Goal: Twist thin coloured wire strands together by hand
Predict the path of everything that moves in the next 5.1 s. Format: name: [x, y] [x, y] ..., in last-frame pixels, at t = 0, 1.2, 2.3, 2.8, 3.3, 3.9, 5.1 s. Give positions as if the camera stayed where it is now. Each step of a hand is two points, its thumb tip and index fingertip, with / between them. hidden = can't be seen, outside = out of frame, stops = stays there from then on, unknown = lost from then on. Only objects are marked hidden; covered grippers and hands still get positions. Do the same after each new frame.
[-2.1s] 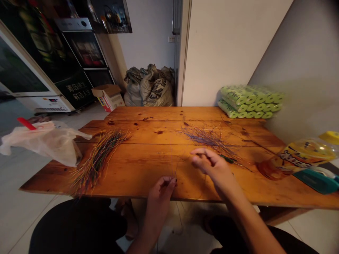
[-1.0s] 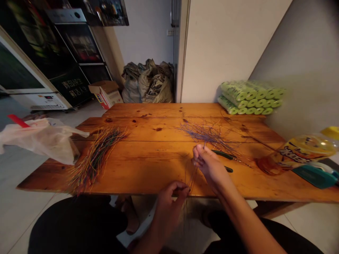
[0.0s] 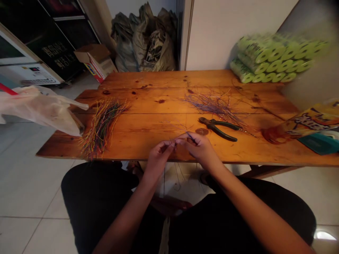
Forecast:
small bunch of thin blue wire strands: [177, 143] [180, 142] [182, 142] [171, 146] [169, 142] [157, 138] [157, 141]
left hand: [175, 144]/[175, 147] [177, 147]/[176, 148] [175, 149]/[176, 145] [160, 139]/[160, 141] [175, 147]/[176, 151] [156, 138]/[156, 138] [156, 139]/[156, 138]
right hand: [178, 140]/[176, 141] [184, 138]/[178, 144] [183, 142]/[184, 153] [178, 150]/[179, 159] [178, 148]/[176, 158] [190, 138]/[188, 128] [194, 156]/[190, 154]

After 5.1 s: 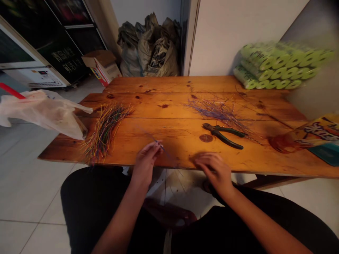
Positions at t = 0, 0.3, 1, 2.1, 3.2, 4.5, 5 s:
small bunch of thin blue wire strands: [161, 147] [181, 153] [188, 157] [186, 169] [187, 167] [185, 166] [185, 164]
left hand: [160, 145]/[160, 144] [183, 157]/[182, 149] [190, 166]/[187, 153] [189, 170]/[183, 170] [188, 167]/[188, 169] [185, 167]/[189, 165] [186, 164]/[188, 165]
right hand: [199, 164]/[195, 162] [194, 148]/[192, 149] [188, 162]/[185, 165] [191, 175]/[188, 171] [192, 170]/[195, 166] [195, 169]/[199, 167] [198, 170]/[197, 171]

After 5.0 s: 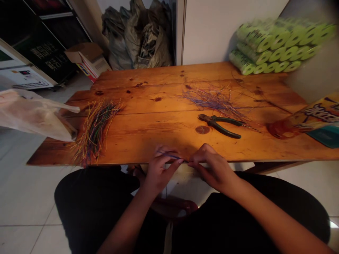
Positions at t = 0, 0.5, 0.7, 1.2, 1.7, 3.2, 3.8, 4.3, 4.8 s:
small bunch of thin blue wire strands: [180, 159] [181, 160] [177, 160] [179, 161] [179, 162] [181, 162] [178, 160] [181, 168] [181, 166]
left hand: [181, 159]/[184, 160] [184, 160]/[184, 160] [182, 160]/[182, 160] [181, 161]/[181, 162] [183, 162]/[183, 164] [186, 161]/[185, 164] [183, 159]/[184, 161] [192, 166]/[190, 172] [189, 166]/[188, 169]
right hand: [194, 164]/[192, 166] [192, 164]/[187, 164] [190, 160]/[187, 155] [190, 161]/[189, 164] [189, 163]/[189, 165] [191, 160]/[184, 154] [192, 164]/[187, 150] [190, 169]/[195, 176] [193, 160]/[195, 176]

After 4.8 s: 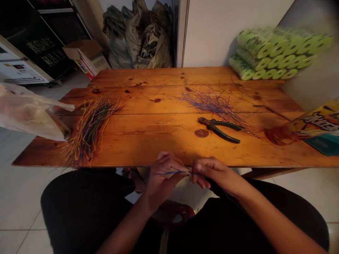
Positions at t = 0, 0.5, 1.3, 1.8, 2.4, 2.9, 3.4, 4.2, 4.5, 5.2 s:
small bunch of thin blue wire strands: [180, 172] [179, 174] [178, 167] [179, 160] [166, 152] [74, 114] [84, 113] hidden hidden hidden
left hand: [189, 172]/[187, 175] [188, 174]/[185, 178] [182, 167]/[181, 170] [182, 163]/[183, 162] [176, 156]/[177, 156] [83, 123]/[87, 122] [91, 114]/[86, 123] [194, 104]/[194, 105] [193, 104]/[194, 105] [175, 73]/[176, 75]
right hand: [193, 166]/[194, 182] [188, 179]/[190, 186] [190, 170]/[188, 173] [187, 161]/[185, 171] [185, 159]/[188, 174] [174, 168]/[176, 184] [177, 168]/[175, 180] [191, 146]/[189, 161] [189, 148]/[185, 162] [224, 118]/[216, 125]

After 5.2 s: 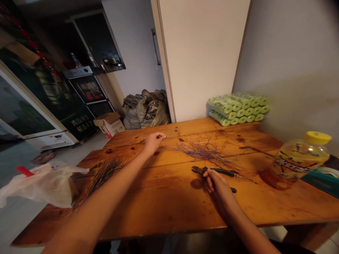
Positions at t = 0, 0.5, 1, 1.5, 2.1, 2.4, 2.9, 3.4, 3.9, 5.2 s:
thin blue-purple wire strands: [167, 139] [162, 163] [168, 185] [173, 191] [181, 190] [181, 194] [181, 193] [177, 198] [177, 198] [184, 207]
left hand: [165, 137]/[166, 137] [162, 160]/[164, 162] [169, 183]/[171, 185] [173, 189]/[174, 192] [182, 199]/[179, 202] [183, 202]/[182, 200] [185, 207]/[185, 204] [183, 207]/[184, 202] [181, 205]/[177, 210] [184, 210]/[185, 213]
right hand: [207, 168]/[204, 175] [195, 174]/[188, 171] [208, 168]/[200, 186] [188, 180]/[182, 196] [179, 192]/[169, 188] [178, 194]/[166, 195] [178, 194]/[166, 196] [175, 199]/[169, 201] [175, 200]/[176, 208] [184, 194]/[188, 201]

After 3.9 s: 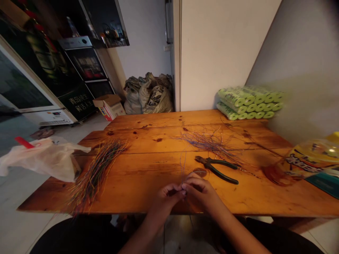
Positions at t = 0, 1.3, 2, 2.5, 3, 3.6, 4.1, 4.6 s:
thin blue-purple wire strands: [183, 184] [188, 193] [188, 195] [187, 194] [186, 196] [173, 198] [184, 176] [176, 156]
left hand: [187, 190]/[183, 195] [189, 196]/[189, 198] [189, 197]/[188, 202] [188, 196]/[188, 199] [186, 200]/[185, 203] [173, 199]/[176, 198] [186, 176]/[187, 177] [176, 154]/[175, 154]
right hand: [182, 185]/[181, 192] [189, 181]/[193, 188] [204, 163]/[205, 177] [184, 185]/[180, 192] [190, 178]/[187, 182] [191, 177]/[187, 184] [197, 162]/[193, 167] [218, 155]/[218, 156]

